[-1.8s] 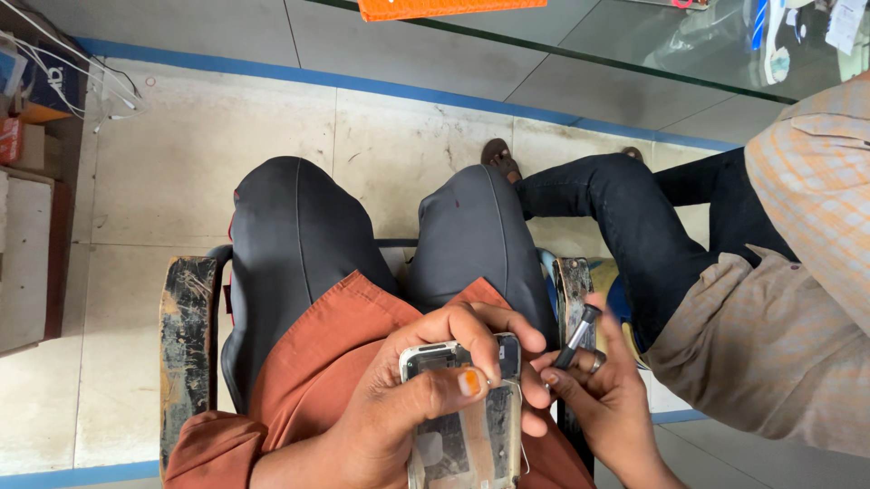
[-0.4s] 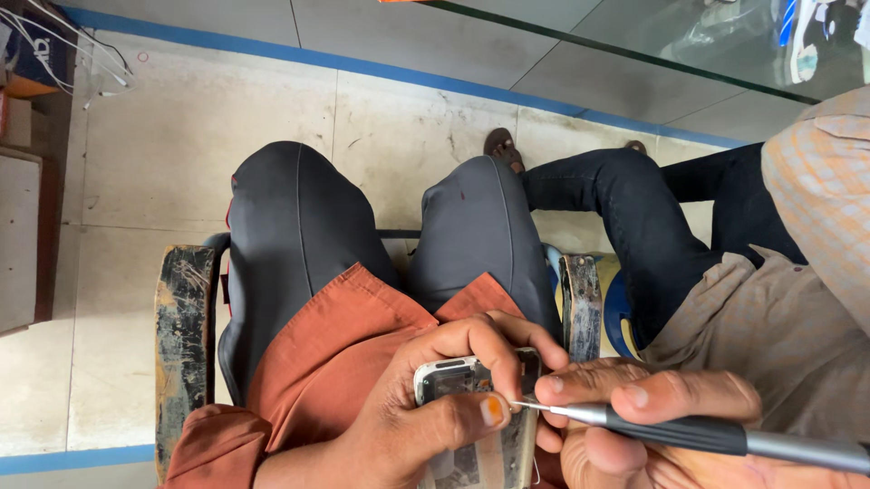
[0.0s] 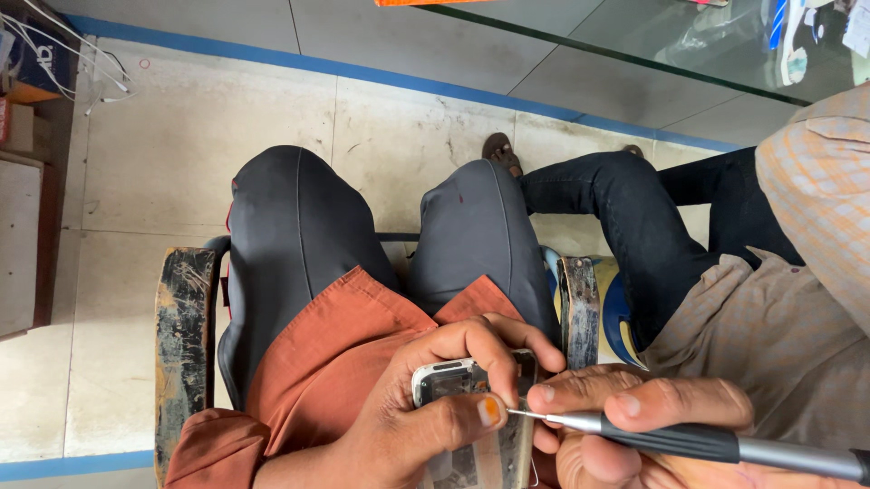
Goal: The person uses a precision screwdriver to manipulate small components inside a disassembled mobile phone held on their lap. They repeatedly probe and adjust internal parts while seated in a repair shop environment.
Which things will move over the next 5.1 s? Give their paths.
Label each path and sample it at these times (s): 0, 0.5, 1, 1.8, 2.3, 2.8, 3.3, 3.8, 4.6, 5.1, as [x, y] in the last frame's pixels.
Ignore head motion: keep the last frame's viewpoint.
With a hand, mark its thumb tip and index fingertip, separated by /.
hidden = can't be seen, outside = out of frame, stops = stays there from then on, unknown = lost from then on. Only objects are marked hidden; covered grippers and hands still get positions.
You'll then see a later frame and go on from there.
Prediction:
disassembled mobile phone: [476, 443] [473, 431] [474, 430] [474, 426] [473, 431] [474, 436] [475, 435] [474, 428] [469, 423] [458, 430]
black and silver precision screwdriver: [707, 444] [631, 474] [622, 478] [649, 469] [688, 450] [692, 354] [715, 432] [629, 478] [687, 364] [686, 384]
left hand: [491, 404]/[507, 396] [489, 395]/[501, 385] [492, 393]/[502, 383] [497, 389]/[503, 376] [502, 389]/[507, 380] [499, 391]/[516, 389] [502, 391]/[512, 388] [498, 387]/[504, 377] [464, 350]/[507, 357] [401, 314]/[530, 337]
right hand: [619, 436]/[648, 400] [586, 487]/[591, 436] [551, 462]/[582, 417] [589, 410]/[536, 388] [580, 402]/[554, 374] [587, 386]/[754, 326] [618, 391]/[559, 393] [593, 406]/[537, 391] [574, 348]/[830, 337] [597, 358]/[605, 298]

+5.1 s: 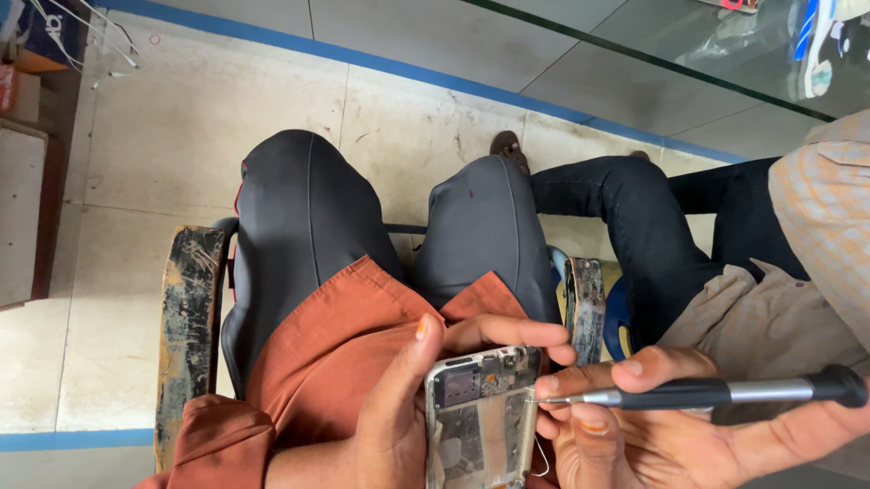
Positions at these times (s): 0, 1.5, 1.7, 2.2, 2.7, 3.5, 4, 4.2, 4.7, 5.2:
disassembled mobile phone: [478, 427] [487, 415] [488, 413] [490, 412] [489, 413] [487, 405] stops
black and silver precision screwdriver: [700, 393] [697, 415] [695, 418] [708, 417] [698, 411] [680, 417] [676, 426] [665, 429] [652, 443] [628, 456]
left hand: [425, 307]/[552, 338] [424, 294]/[567, 316] [426, 298]/[567, 319] [426, 297]/[566, 321] [431, 300]/[558, 319] [423, 288]/[556, 305] stops
right hand: [612, 363]/[620, 303] [591, 399]/[562, 386] [593, 393]/[545, 393] [614, 387]/[564, 387] [610, 385]/[557, 384] [556, 380]/[593, 341] [561, 402]/[589, 378] [557, 392]/[592, 371] [549, 401]/[577, 372] [538, 403]/[559, 390]

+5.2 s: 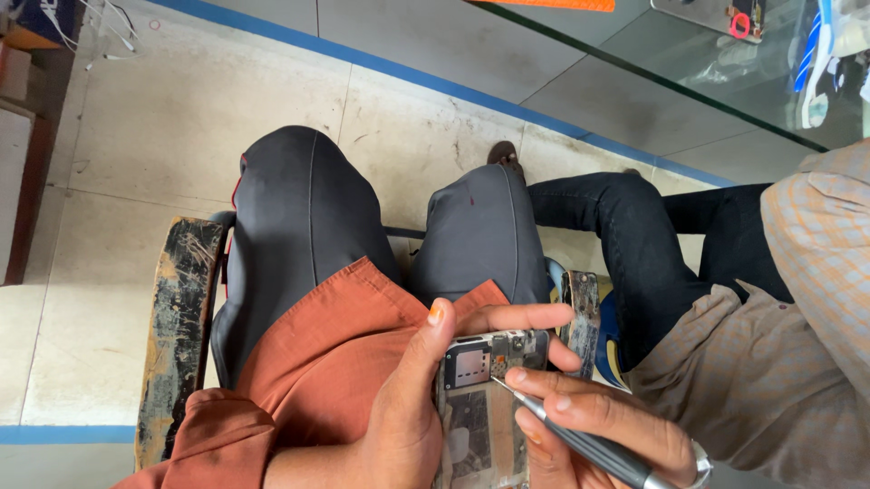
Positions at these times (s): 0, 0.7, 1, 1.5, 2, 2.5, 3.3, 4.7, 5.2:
black and silver precision screwdriver: [625, 465] [589, 449] [583, 446] [580, 448] [582, 450] [591, 449] [576, 466] stops
right hand: [536, 409]/[559, 397] [577, 462]/[645, 417] [579, 458]/[626, 417] [553, 440]/[612, 413] [553, 430]/[616, 407] [537, 434]/[610, 423] [536, 445]/[572, 428] [528, 425]/[569, 422] [533, 460]/[579, 456]

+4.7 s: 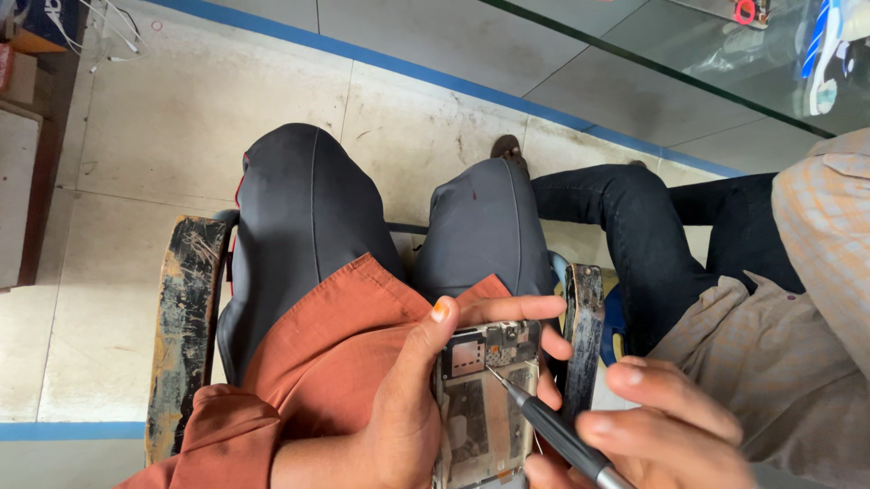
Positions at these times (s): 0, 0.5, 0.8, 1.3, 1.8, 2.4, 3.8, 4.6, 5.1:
right hand: [530, 419]/[571, 415] [535, 454]/[581, 449] [521, 418]/[563, 422] [524, 416]/[568, 414] [534, 444]/[574, 464] [522, 424]/[563, 435] [522, 437]/[587, 428] [496, 436]/[562, 419] [526, 455]/[614, 433]

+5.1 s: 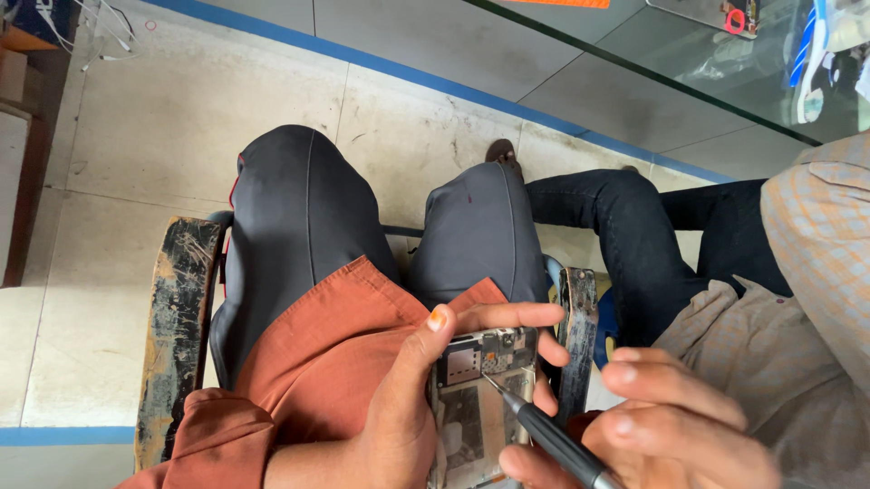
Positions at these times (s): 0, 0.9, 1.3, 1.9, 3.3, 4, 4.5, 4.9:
black and silver precision screwdriver: [583, 466] [583, 466] [576, 469] [591, 462] [591, 469] [611, 450] [599, 483] [620, 454]
left hand: [438, 304]/[548, 313] [440, 301]/[548, 313] [440, 303]/[547, 311] [439, 304]/[549, 312] [437, 307]/[549, 315] [447, 301]/[549, 320] [444, 306]/[549, 319] [456, 310]/[554, 325]
right hand: [522, 456]/[609, 433] [503, 416]/[563, 411] [511, 394]/[559, 407] [516, 428]/[600, 401] [524, 428]/[598, 412] outside/[664, 450] outside/[659, 471] [654, 466]/[621, 439]

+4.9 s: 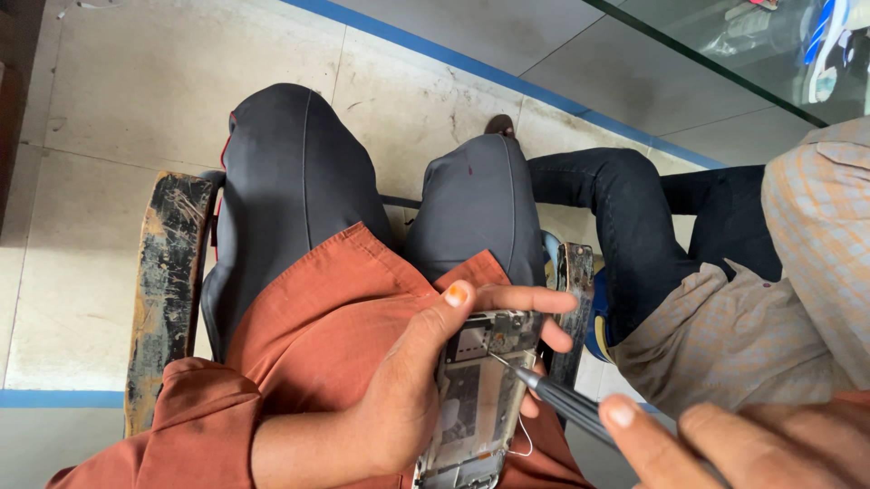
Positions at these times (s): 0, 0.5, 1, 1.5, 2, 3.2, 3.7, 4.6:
black and silver precision screwdriver: [618, 433] [624, 430] [616, 444] [615, 437] [615, 428] [585, 435] [562, 422] [602, 428]
right hand: [651, 446]/[621, 419] [607, 447]/[638, 399] [629, 488]/[601, 432] outside/[618, 401] [637, 483]/[603, 426] outside/[582, 443] [585, 474]/[533, 414] [532, 401]/[556, 367]

